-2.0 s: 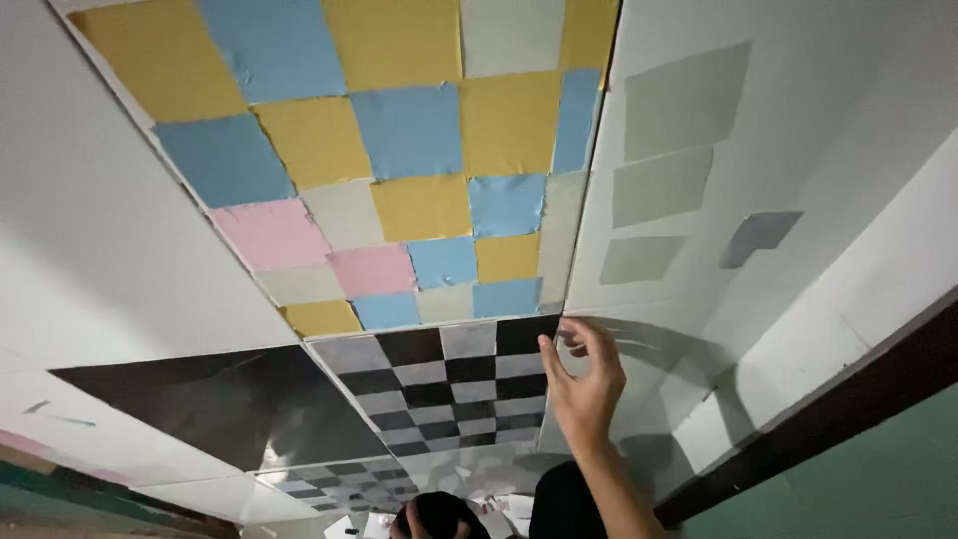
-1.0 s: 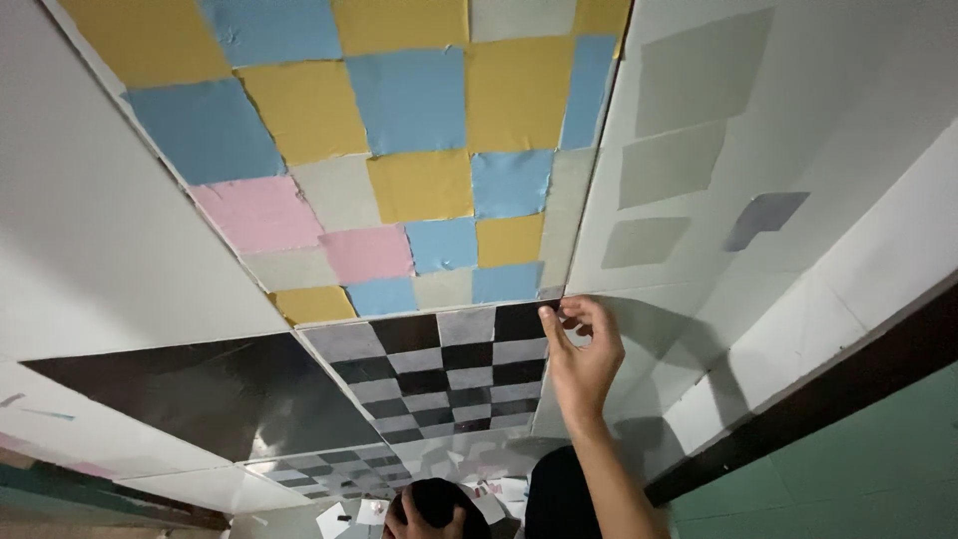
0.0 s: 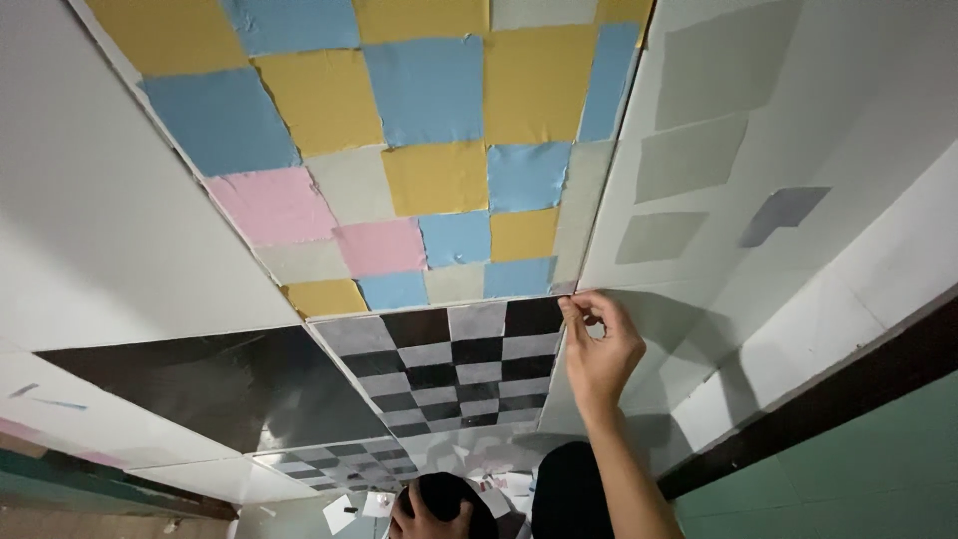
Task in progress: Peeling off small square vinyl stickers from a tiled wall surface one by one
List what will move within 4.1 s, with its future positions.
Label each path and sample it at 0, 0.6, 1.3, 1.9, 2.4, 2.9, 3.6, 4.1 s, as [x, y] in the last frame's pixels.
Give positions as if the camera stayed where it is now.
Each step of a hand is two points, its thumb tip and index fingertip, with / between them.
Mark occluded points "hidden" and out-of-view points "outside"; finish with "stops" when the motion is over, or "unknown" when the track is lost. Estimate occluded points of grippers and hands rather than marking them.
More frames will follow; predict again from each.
black square vinyl sticker: [533, 316] [533, 316] [533, 316] [532, 318] [528, 320] [531, 340] [541, 358] [570, 364]
left hand: [464, 498]/[412, 480] [464, 496]/[415, 482] [466, 498]/[412, 483] [467, 500]/[413, 480] [466, 501]/[411, 487] [467, 504]/[410, 488] [546, 367]/[549, 357] [583, 364]/[587, 346]
right hand: [570, 299]/[573, 302] [562, 302]/[566, 303] [566, 312]/[572, 305] [565, 309]/[570, 306] [552, 347]/[556, 350] [559, 370]/[567, 379] [576, 381]/[593, 394] [605, 370]/[619, 366]

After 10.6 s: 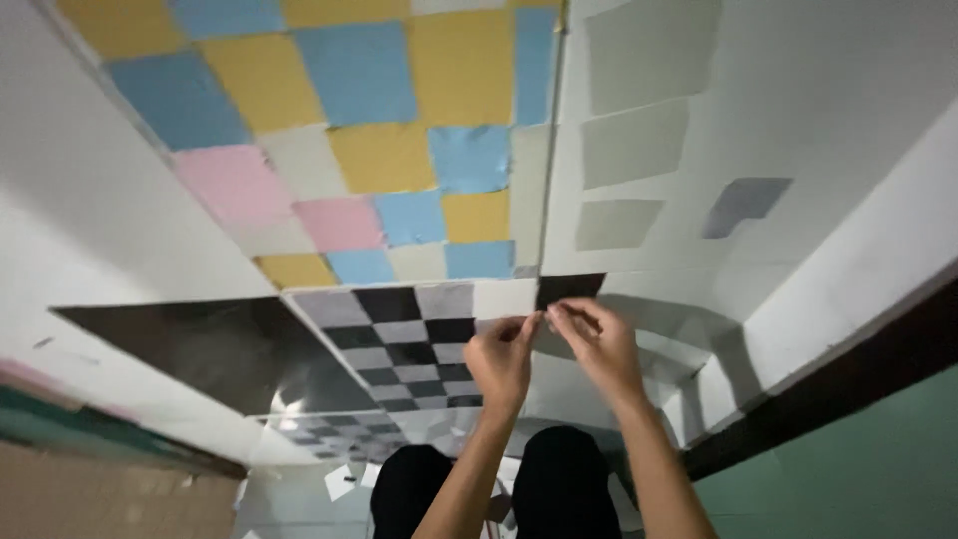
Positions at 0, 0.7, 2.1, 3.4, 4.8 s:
light gray square vinyl sticker: [445, 299] [445, 299] [443, 304] [598, 338] [623, 298]
left hand: [537, 312]/[529, 327] [415, 290]/[419, 312] [434, 303]/[422, 312] [597, 333]/[559, 297] [594, 289]/[580, 297]
right hand: [548, 309]/[548, 309] [513, 318]/[519, 305] [456, 304]/[457, 314] [629, 332]/[625, 339] [630, 298]/[644, 310]

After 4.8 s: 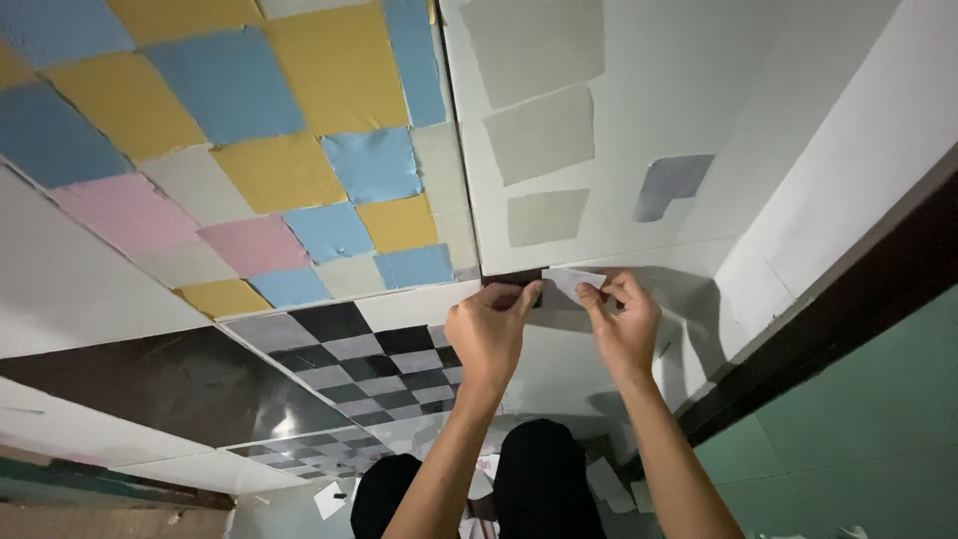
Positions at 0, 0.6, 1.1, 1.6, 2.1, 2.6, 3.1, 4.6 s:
left hand: [535, 283]/[523, 293] [537, 276]/[518, 294] [539, 272]/[521, 296] [543, 270]/[526, 297] [550, 267]/[535, 291] [546, 290]/[529, 309] [537, 301]/[521, 341] [407, 469]/[372, 467]
right hand: [577, 288]/[593, 298] [574, 282]/[593, 297] [575, 279]/[592, 294] [568, 270]/[592, 284] [570, 268]/[594, 282] [590, 272]/[601, 290] [581, 302]/[607, 316] [347, 314]/[347, 308]

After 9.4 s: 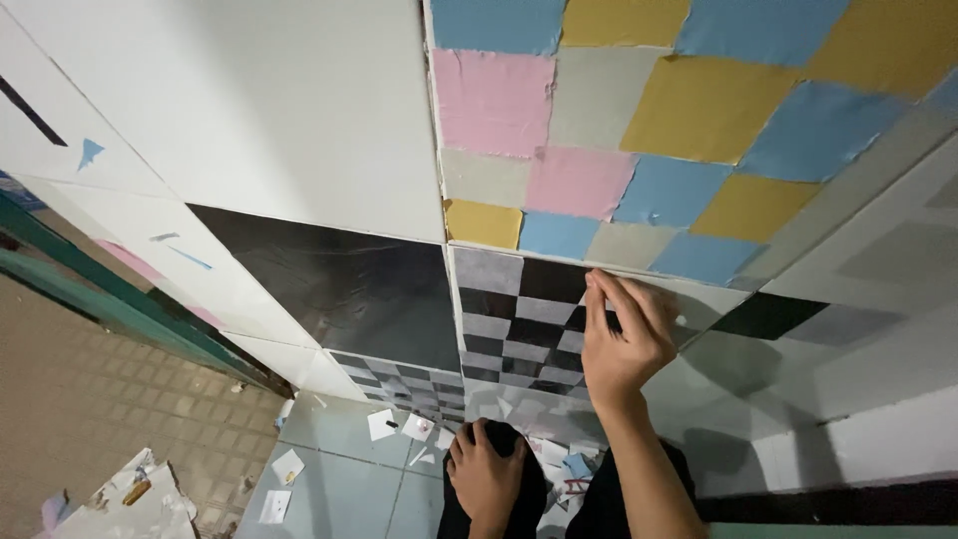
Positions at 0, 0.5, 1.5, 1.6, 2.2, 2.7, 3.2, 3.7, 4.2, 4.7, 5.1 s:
black square vinyl sticker: [552, 280] [552, 280] [552, 280] [552, 280] [552, 280] [552, 280] [552, 280] [553, 282] [548, 282] [546, 286] [548, 303]
right hand: [596, 273]/[599, 270] [587, 281]/[593, 277] [593, 278]/[599, 280] [592, 278]/[601, 274] [595, 276]/[607, 271] [596, 276]/[595, 277] [578, 278]/[599, 275] [597, 274]/[594, 280] [584, 294]/[572, 297] [550, 298]/[562, 281] [541, 323]/[547, 322]

